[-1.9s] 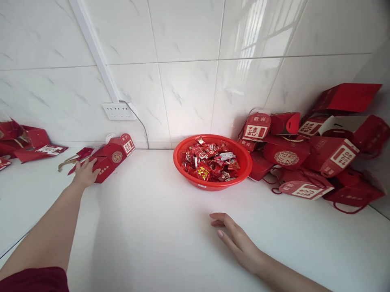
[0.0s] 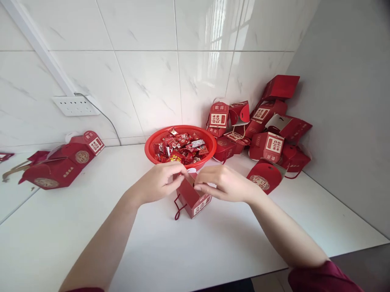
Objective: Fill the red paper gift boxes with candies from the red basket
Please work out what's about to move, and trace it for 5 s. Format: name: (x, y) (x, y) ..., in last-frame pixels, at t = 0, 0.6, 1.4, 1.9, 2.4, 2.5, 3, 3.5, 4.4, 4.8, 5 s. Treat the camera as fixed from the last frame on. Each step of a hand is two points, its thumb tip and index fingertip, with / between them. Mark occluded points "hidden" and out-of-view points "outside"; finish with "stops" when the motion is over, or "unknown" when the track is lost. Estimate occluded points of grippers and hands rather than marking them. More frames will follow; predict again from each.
red paper gift box with cord handles: (194, 197) (191, 194) (179, 185) (180, 152) (183, 169) (185, 172) (189, 190) (185, 190) (183, 197) stops
left hand: (182, 177)/(187, 181) (170, 185)/(176, 190) (163, 174)/(160, 179) (120, 153)/(118, 148) (123, 158)/(125, 152) (133, 164)/(134, 159) (166, 170)/(168, 168) (178, 183)/(168, 190) (167, 181)/(161, 186) (172, 190)/(162, 195) (172, 191)/(164, 197)
right hand: (199, 188)/(201, 194) (199, 178)/(196, 185) (206, 165)/(205, 168) (230, 132)/(234, 143) (228, 150)/(240, 157) (225, 162)/(236, 167) (207, 167)/(206, 169) unknown

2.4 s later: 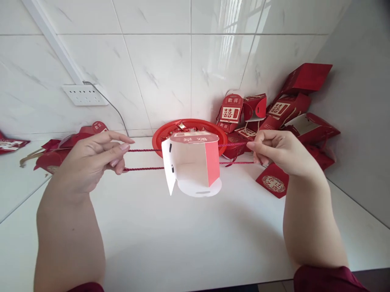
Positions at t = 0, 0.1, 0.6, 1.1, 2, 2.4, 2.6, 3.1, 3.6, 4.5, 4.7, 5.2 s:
red paper gift box with cord handles: (193, 164) (194, 167) (197, 186) (194, 186) (191, 193) (191, 194) (190, 195) (198, 193) (198, 192) (203, 202) (206, 197) (199, 193)
left hand: (130, 149)/(131, 143) (140, 156)/(141, 151) (174, 165)/(176, 163) (187, 179)/(176, 186) (175, 176)/(168, 181) (180, 186)/(169, 190) (179, 187)/(171, 193) (197, 196)/(183, 200) (193, 214)/(181, 209) (195, 219)/(187, 215) (204, 213)/(197, 195) (199, 210)/(190, 172)
right hand: (247, 146)/(260, 154) (241, 159)/(253, 166) (218, 164)/(216, 166) unknown

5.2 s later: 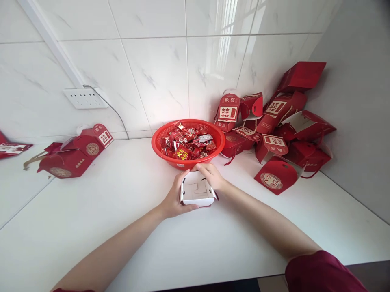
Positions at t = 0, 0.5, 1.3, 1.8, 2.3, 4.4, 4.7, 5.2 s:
red paper gift box with cord handles: (197, 191) (188, 190) (190, 183) (188, 182) (188, 183) (187, 186) stops
red wrapped candy with black label: hidden hidden hidden hidden (180, 151) (185, 187) stops
left hand: (198, 207)/(188, 171) (189, 202)/(183, 170) (189, 198)/(183, 167) (190, 195)/(184, 167) (189, 195)/(184, 167) (187, 205)/(182, 174) stops
right hand: (196, 165)/(194, 176) (196, 182)/(193, 181) (189, 147)/(190, 145) unknown

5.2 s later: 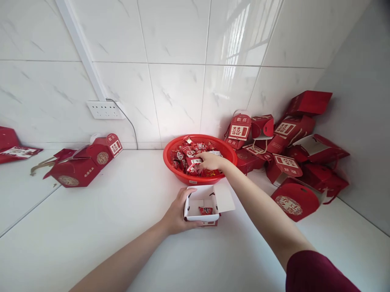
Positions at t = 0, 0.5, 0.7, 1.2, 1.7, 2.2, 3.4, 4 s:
red paper gift box with cord handles: (202, 205) (207, 198) (206, 197) (209, 203) (212, 209) (213, 208) (212, 201) (210, 202)
red and white candy packet: hidden hidden (206, 157) (209, 155) (212, 172) (204, 210) stops
left hand: (203, 225)/(197, 189) (203, 222)/(197, 188) (203, 219)/(196, 187) (204, 225)/(196, 191) (206, 236)/(203, 190) (206, 235)/(203, 190) (207, 229)/(200, 187) (207, 230)/(200, 187)
right hand: (197, 168)/(194, 167) (201, 158)/(204, 164) (202, 158)/(205, 167) (207, 153)/(206, 168) (216, 161)/(223, 178) (213, 170)/(224, 179) (198, 175)/(198, 173) (194, 183)/(201, 182)

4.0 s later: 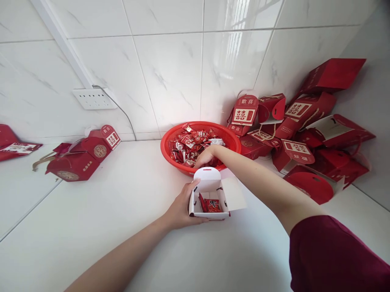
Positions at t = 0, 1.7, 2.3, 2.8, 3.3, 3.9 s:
red paper gift box with cord handles: (208, 199) (216, 200) (225, 207) (244, 243) (222, 218) (220, 224)
left hand: (207, 223)/(199, 180) (207, 222)/(201, 181) (189, 221)/(199, 183) (185, 214)/(192, 199) (207, 233)/(214, 203) (206, 220)/(205, 200)

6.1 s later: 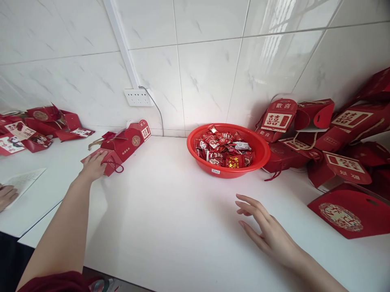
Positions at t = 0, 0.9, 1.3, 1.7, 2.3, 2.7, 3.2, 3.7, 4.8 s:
red paper gift box with round emblem: (350, 212) outside (349, 208) (248, 191) (244, 222) (244, 223) (248, 216) (246, 210) (240, 209)
left hand: (106, 158)/(106, 153) (207, 191)/(212, 188) (224, 205)/(233, 193) (214, 191)/(220, 189) (233, 217)/(241, 201) (223, 208)/(219, 200) (224, 204)/(230, 205) (227, 200)/(226, 201) (233, 217)/(225, 190)
right hand: (246, 223)/(236, 204) (331, 184)/(325, 175) (349, 192)/(342, 186) (287, 207)/(278, 208) (275, 227)/(259, 218) (268, 228)/(255, 221) (266, 213)/(262, 217) (256, 211)/(258, 211) (254, 226)/(249, 226)

